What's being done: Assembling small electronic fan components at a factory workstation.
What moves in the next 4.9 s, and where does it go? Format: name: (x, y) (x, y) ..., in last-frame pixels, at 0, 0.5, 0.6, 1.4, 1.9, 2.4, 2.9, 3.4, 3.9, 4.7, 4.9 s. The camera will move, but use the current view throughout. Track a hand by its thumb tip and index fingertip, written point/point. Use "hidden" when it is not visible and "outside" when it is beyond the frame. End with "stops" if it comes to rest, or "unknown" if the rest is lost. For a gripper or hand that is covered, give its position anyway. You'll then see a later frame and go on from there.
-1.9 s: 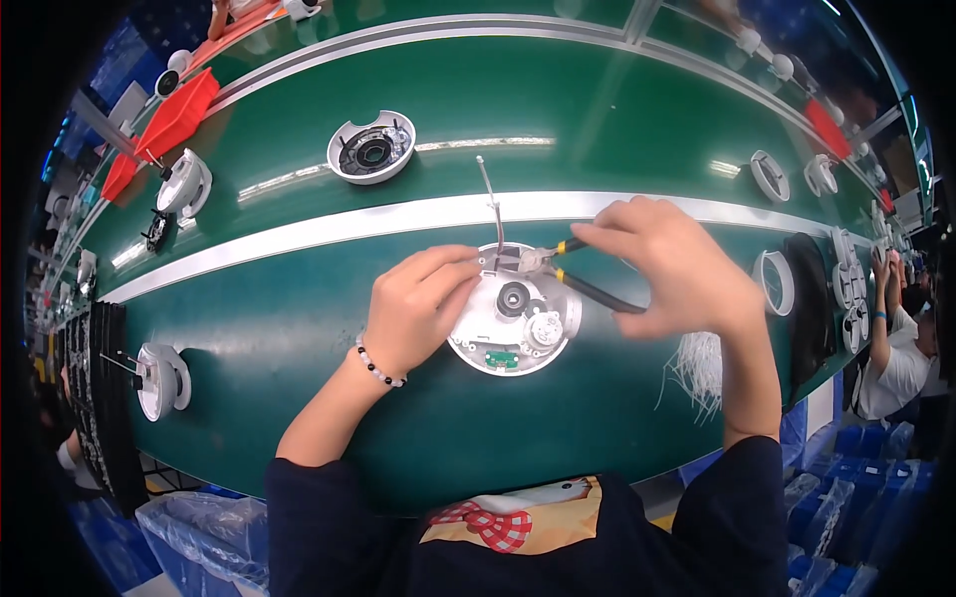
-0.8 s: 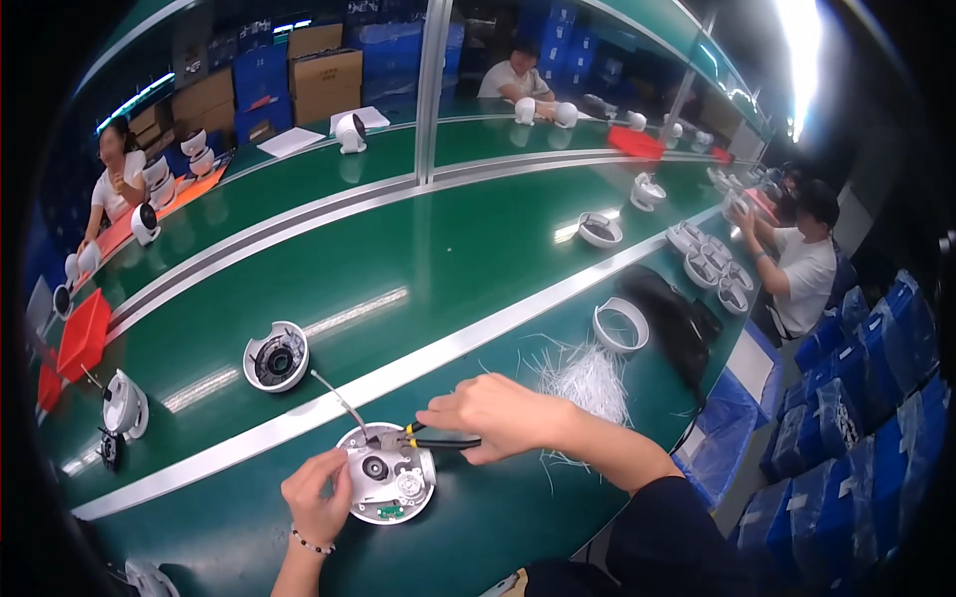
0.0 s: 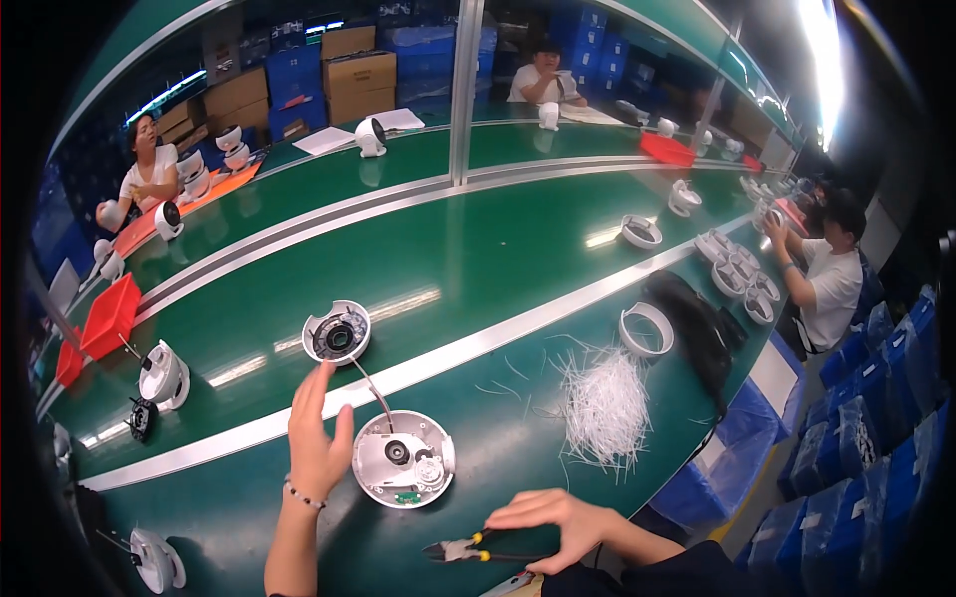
black and yellow cutting pliers: (478, 548) (424, 552) (420, 549) (375, 560) (410, 584) (420, 584) (423, 573) (427, 555) (214, 427) (212, 423) (215, 406)
white round housing with wires: (403, 460) (293, 385) (260, 358) (279, 318) stops
white round housing with wires: (163, 376) (163, 376) (163, 376) (163, 376) (168, 385) (197, 419) (284, 455) (287, 457) (305, 453) stops
left hand: (342, 411)/(326, 359) (271, 405)/(286, 393) (248, 378)/(255, 365) (184, 397)/(177, 397) (199, 391)/(199, 373) (205, 453)/(205, 424) (276, 484)/(276, 451) (252, 467)/(240, 434) (238, 440)/(240, 435) (236, 444)/(238, 443) (226, 445)/(228, 444)
right hand: (532, 562)/(495, 522) (489, 568)/(452, 534) (482, 566)/(446, 532) (467, 570)/(431, 536) (456, 539)/(444, 541) (414, 517)/(425, 556) (427, 554)/(439, 517) (496, 562)/(465, 531) (314, 411)/(271, 383) (282, 395)/(262, 383) (300, 383)/(272, 368)

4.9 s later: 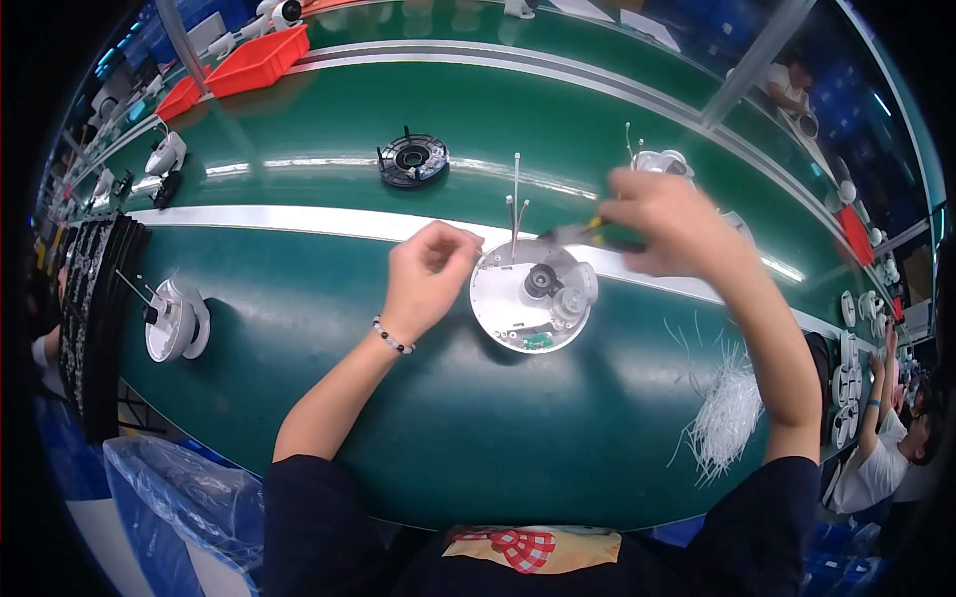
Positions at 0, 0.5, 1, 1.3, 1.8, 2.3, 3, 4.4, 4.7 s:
black and yellow cutting pliers: (592, 231) (542, 491) (515, 452) (523, 449) (535, 452) (443, 436) stops
white round housing with wires: (532, 297) (532, 297) (508, 275) (368, 111) (409, 112) stops
black round insert with circuit board: (412, 160) (412, 160) (412, 160) (412, 160) (412, 160) (527, 268) (458, 292) (370, 269) (377, 273)
white plastic ring shell: (794, 378) (794, 378) (794, 378) (794, 378) (794, 378) (794, 378) (776, 374) (441, 273) (399, 268)
left hand: (475, 253)/(475, 252) (598, 353)/(669, 302) (438, 278)/(458, 278) (335, 127)/(352, 124) (453, 148)/(418, 139) (516, 259)/(510, 231) (423, 286)/(412, 240) (404, 301)/(360, 241) (350, 283)/(386, 237)
right hand: (635, 248)/(616, 215) (560, 506)/(551, 470) (533, 473)/(526, 428) (535, 473)/(534, 432) (539, 478)/(544, 440) (604, 427)/(624, 395) (756, 390)/(768, 388) (432, 330)/(498, 220) (380, 335)/(461, 223)

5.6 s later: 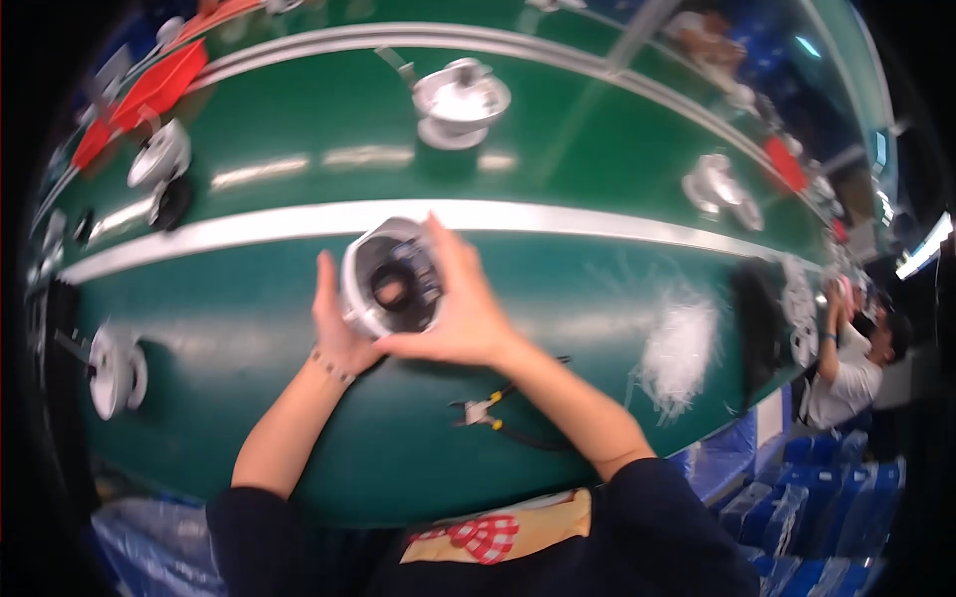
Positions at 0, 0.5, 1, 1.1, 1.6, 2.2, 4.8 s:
black round insert with circuit board: (396, 284) (385, 289) (373, 296) (375, 291) (398, 229) (383, 122) (487, 108)
white plastic ring shell: (393, 279) (382, 286) (369, 293) (371, 288) (403, 225) (385, 118) (487, 107)
left hand: (333, 249)/(399, 239) (323, 249)/(400, 240) (330, 256)/(390, 249) (334, 259)/(391, 246) (336, 208)/(379, 195) (331, 112)/(341, 119) unknown
right hand: (391, 347)/(439, 214) (380, 346)/(425, 219) (371, 355)/(405, 228) (371, 349)/(416, 226) (368, 289)/(441, 187) (407, 326)/(447, 243) (379, 276)/(383, 220)

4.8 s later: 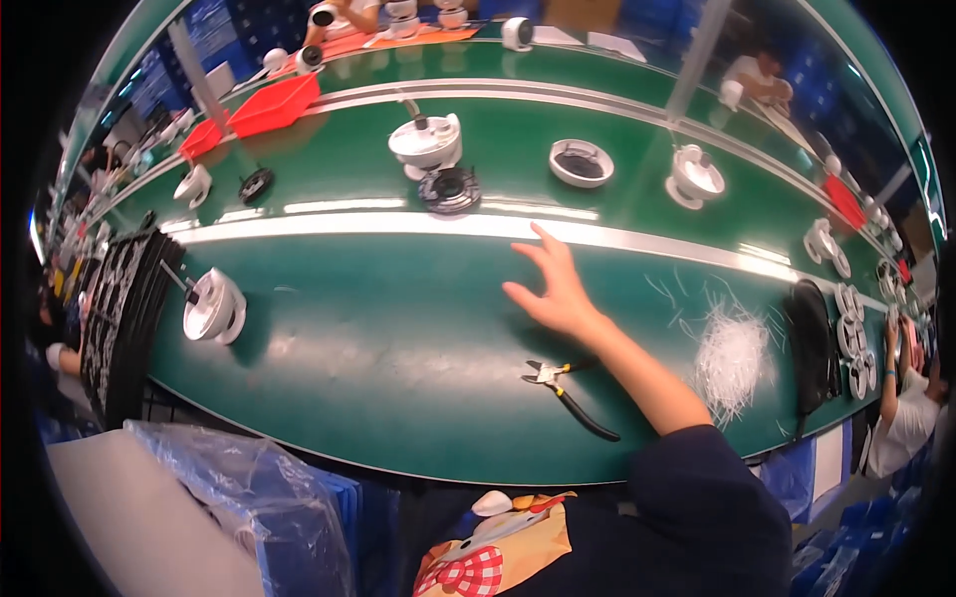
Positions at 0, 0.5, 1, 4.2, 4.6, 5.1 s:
black round insert with circuit board: (450, 190) (450, 190) (450, 190) (517, 221) (363, 282) (308, 297)
black round insert with circuit board: (255, 185) (255, 185) (255, 185) (255, 185) (323, 199) (229, 303)
right hand: (506, 290)/(512, 247) (473, 90)/(567, 23) (853, 175)/(858, 180) (526, 259)/(521, 242) (383, 319)/(374, 310) (489, 447)/(455, 358)

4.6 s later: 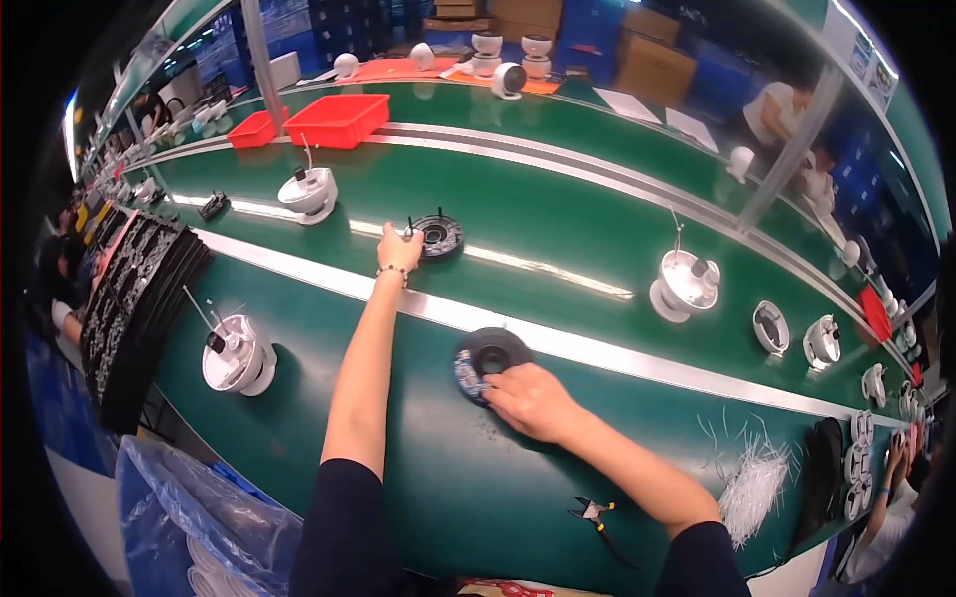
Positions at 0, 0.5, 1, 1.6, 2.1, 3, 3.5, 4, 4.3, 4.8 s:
black and yellow cutting pliers: (600, 515) (600, 515) (625, 501) (721, 255) (725, 264) (772, 269) (687, 336) (676, 316) (657, 388) (645, 406)
white round housing with wires: (308, 194) (308, 194) (308, 194) (308, 194) (308, 194) (308, 194) (387, 209) (531, 329) (572, 427) (575, 436)
black round insert with circuit board: (491, 366) (418, 360) stops
black round insert with circuit board: (435, 236) (305, 321) (306, 335) (307, 353) stops
left hand: (413, 234)/(385, 223) (290, 307)/(305, 287) (538, 235)/(552, 207) (680, 277)/(670, 275) (697, 280)/(692, 281) (687, 419)/(713, 391) (368, 206)/(352, 210) (500, 340)/(506, 294) (552, 436)/(554, 387) (573, 415)/(582, 403)
right hand: (497, 405)/(492, 395) (579, 547)/(572, 468) (662, 518)/(668, 491) (756, 261)/(747, 248) (752, 267)/(746, 255) (798, 301)/(800, 261) (727, 350)/(723, 308) (724, 343)/(717, 290) (703, 401)/(701, 362) (698, 417)/(697, 378)

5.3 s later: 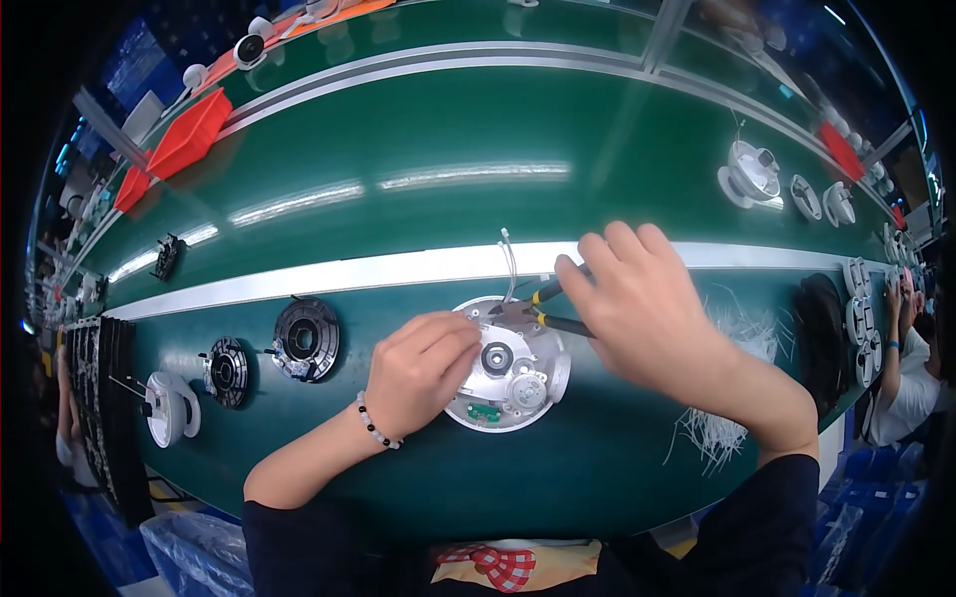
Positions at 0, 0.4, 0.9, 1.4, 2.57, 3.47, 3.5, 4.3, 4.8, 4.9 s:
black and yellow cutting pliers: (536, 309) (535, 309) (537, 313) (551, 537) (490, 459) (446, 449) (448, 445) (410, 461) (404, 441) (401, 419)
white round housing with wires: (502, 366) (502, 365) (492, 361) (475, 121) stops
black round insert with circuit board: (167, 255) (167, 255) (167, 255) (167, 255) (167, 255) (167, 255) (167, 255) (233, 291) (228, 315) (228, 315)
left hand: (474, 348)/(475, 336) (473, 348)/(478, 339) (459, 342)/(468, 334) (603, 337)/(694, 297) (355, 237)/(357, 224) (182, 381)/(171, 350) (189, 355)/(180, 324) (243, 320)/(230, 308) (149, 507)/(123, 479) (170, 564)/(147, 546)
right hand: (608, 309)/(582, 266) (595, 302)/(579, 270) (605, 312)/(605, 294) (614, 524)/(588, 485) (528, 468)/(514, 425) (473, 457)/(452, 421) (474, 456)/(452, 421) (446, 468)/(422, 427) (440, 451)/(418, 408) (436, 437)/(410, 395)

